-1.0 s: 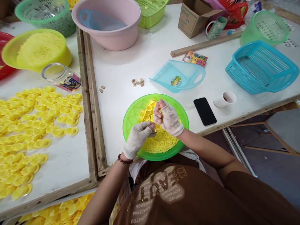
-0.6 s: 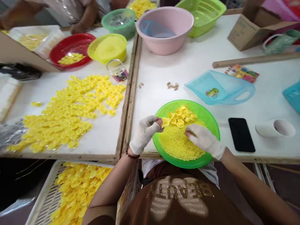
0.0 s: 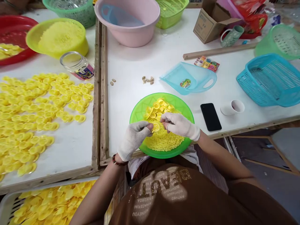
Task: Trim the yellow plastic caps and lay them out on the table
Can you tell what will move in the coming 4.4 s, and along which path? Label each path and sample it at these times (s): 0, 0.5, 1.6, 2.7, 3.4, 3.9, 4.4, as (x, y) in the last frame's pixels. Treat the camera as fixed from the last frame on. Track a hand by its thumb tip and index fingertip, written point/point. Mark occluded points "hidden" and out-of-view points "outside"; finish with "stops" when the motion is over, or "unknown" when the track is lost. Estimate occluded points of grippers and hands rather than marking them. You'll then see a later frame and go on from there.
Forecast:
yellow plastic cap: (156, 127) (153, 129) hidden (67, 128) stops
yellow plastic cap: hidden hidden hidden (163, 128) (160, 124) (123, 125) (81, 125)
left hand: (153, 126)/(153, 131) (155, 126)/(155, 130) (83, 120)/(88, 122) (163, 123)/(162, 127) (158, 122)/(156, 121) unknown
right hand: (165, 126)/(162, 126) (161, 126)/(159, 127) (162, 117)/(162, 119) (169, 99)/(167, 110) (167, 113)/(172, 119) (166, 118)/(165, 120) (157, 118)/(155, 119)

